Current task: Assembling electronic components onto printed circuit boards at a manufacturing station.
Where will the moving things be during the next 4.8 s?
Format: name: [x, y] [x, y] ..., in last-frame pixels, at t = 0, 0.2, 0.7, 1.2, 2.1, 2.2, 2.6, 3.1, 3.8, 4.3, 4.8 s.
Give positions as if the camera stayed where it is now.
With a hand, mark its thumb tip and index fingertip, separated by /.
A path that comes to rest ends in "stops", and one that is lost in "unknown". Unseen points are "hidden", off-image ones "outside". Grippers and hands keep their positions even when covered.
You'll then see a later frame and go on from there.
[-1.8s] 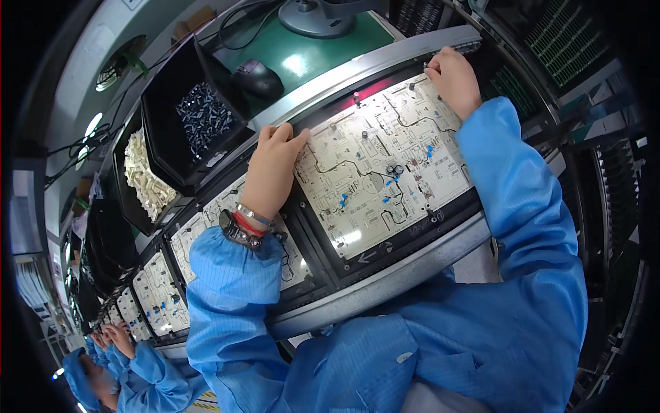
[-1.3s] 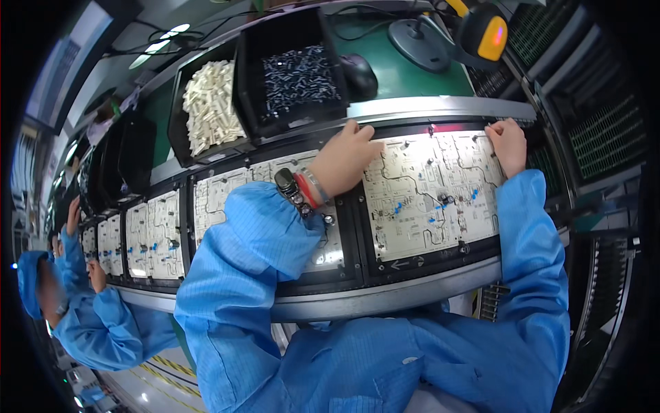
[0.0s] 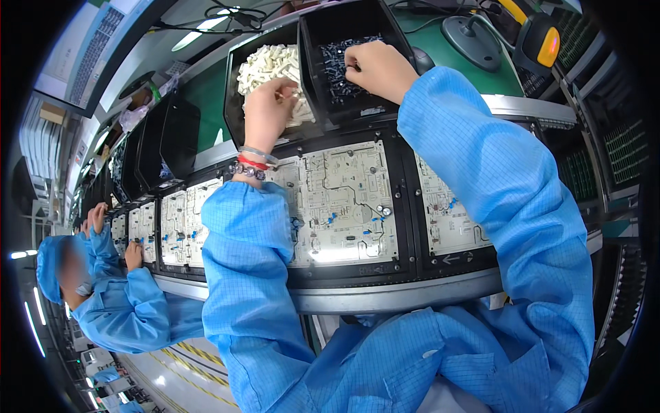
white plastic connector: [283, 93] [274, 88] [391, 160] [431, 196] [446, 201] [451, 195] [470, 167] [502, 169] [483, 172] [471, 174] [471, 177]
small black electronic component: hidden [370, 80] [460, 205] [458, 224] [445, 225] [444, 225] [444, 225] [442, 225] [438, 219] [422, 231] [422, 231]
left hand: [293, 98]/[294, 88] [280, 88]/[282, 77] [378, 166]/[386, 141] [424, 207]/[423, 196] [437, 216]/[449, 195] [446, 211]/[457, 193] [474, 174]/[477, 162] [500, 177]/[498, 162] [510, 183]/[508, 168] [471, 187]/[476, 168] [468, 189]/[479, 169]
right hand: [353, 69]/[356, 67] [377, 80]/[376, 77] [468, 210]/[460, 200] [468, 227]/[466, 221] [463, 237]/[463, 231] [461, 238]/[461, 232] [457, 242]/[458, 237] [458, 230]/[457, 224] [456, 228]/[452, 222] [469, 271]/[458, 260] [470, 281]/[458, 267]

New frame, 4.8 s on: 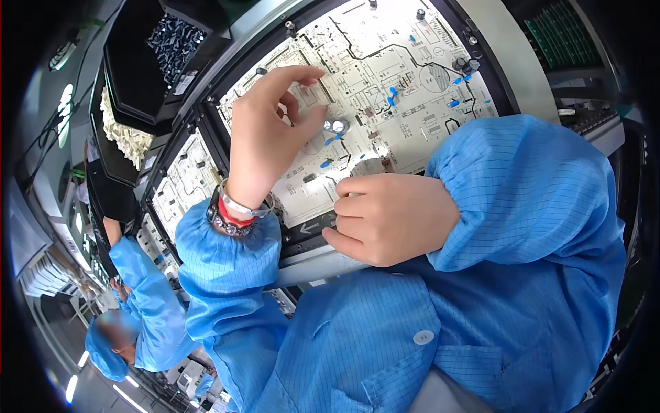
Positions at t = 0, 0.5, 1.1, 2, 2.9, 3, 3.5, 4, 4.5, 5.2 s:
white plastic connector: [322, 91] [312, 96] [308, 93] hidden [266, 118] [266, 118] hidden hidden hidden hidden
white plastic connector: hidden hidden hidden hidden [117, 128] [120, 140] [243, 158] [261, 149] [286, 137] [347, 63]
small black electronic component: hidden hidden hidden hidden hidden [170, 77] [325, 139] [343, 148] [338, 151] [338, 151]
left hand: [317, 113]/[320, 78] [313, 108]/[319, 79] [305, 117]/[307, 77] [289, 135]/[305, 115] [119, 133]/[115, 123] [115, 149]/[110, 136] [244, 170]/[246, 143] [262, 166]/[254, 130] [287, 161]/[268, 110] [347, 80]/[338, 48]
right hand: [364, 237]/[336, 226] [349, 226]/[324, 216] [348, 216]/[325, 208] [177, 90]/[167, 96] [149, 65]/[175, 49] [178, 75]/[198, 69] [353, 134]/[338, 130] [365, 146]/[354, 140] [361, 106]/[326, 96] [376, 21]/[365, 11]

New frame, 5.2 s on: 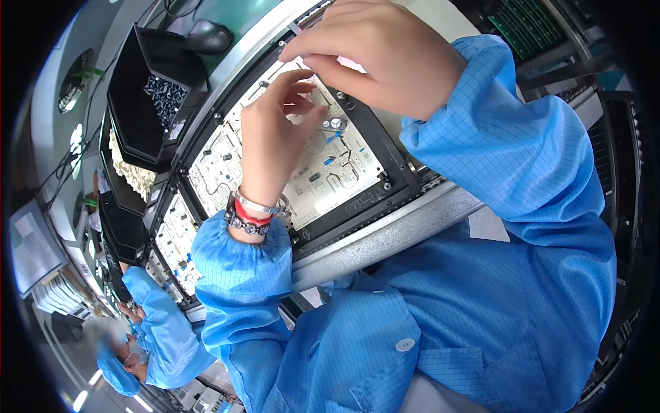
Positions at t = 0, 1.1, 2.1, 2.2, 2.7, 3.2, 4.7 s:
black circuit board carrier tray: hidden hidden [238, 365] [227, 379] [263, 224] [402, 111] [367, 120]
left hand: [321, 109]/[309, 80] [175, 272]/[166, 256] [227, 370]/[224, 372] [227, 375]/[219, 379] [167, 350]/[132, 355] [279, 257]/[234, 196] [315, 270]/[323, 242]
right hand: [325, 53]/[315, 45] [335, 42]/[319, 40] outside outside [449, 190]/[394, 146] [572, 69]/[547, 68] unknown

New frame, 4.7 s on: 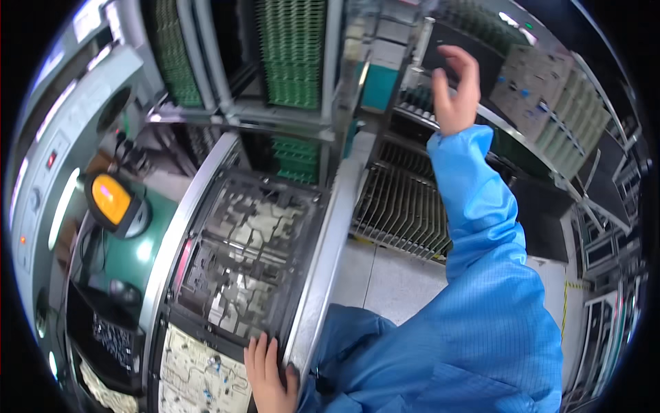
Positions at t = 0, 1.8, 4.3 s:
black circuit board carrier tray: [247, 258] [244, 277] [244, 277]
white printed circuit board: [549, 108] [223, 175] [243, 269]
left hand: [289, 367]/[275, 340] [290, 364]/[272, 342] [265, 349]/[252, 334]
right hand: [439, 72]/[449, 52] [290, 132]/[279, 135] [295, 179]/[275, 176]

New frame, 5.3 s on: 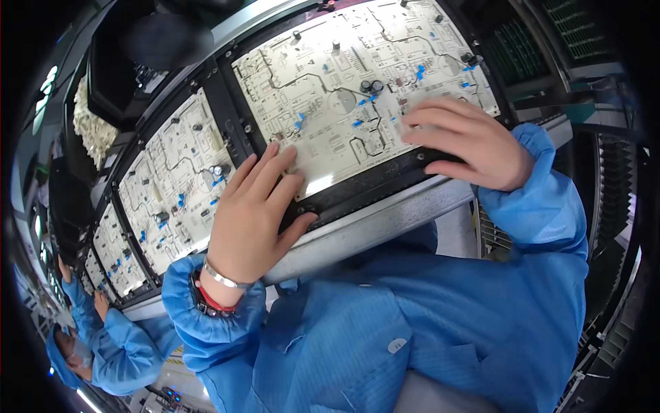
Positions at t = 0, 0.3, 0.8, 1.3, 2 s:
left hand: [301, 215]/[296, 179] [297, 215]/[302, 177] [296, 199]/[305, 170] [286, 202]/[302, 176] [231, 91]/[248, 68]
right hand: [437, 163]/[415, 129] [439, 153]/[425, 140] [503, 120]/[484, 90] [512, 129]/[492, 114] [395, 11]/outside

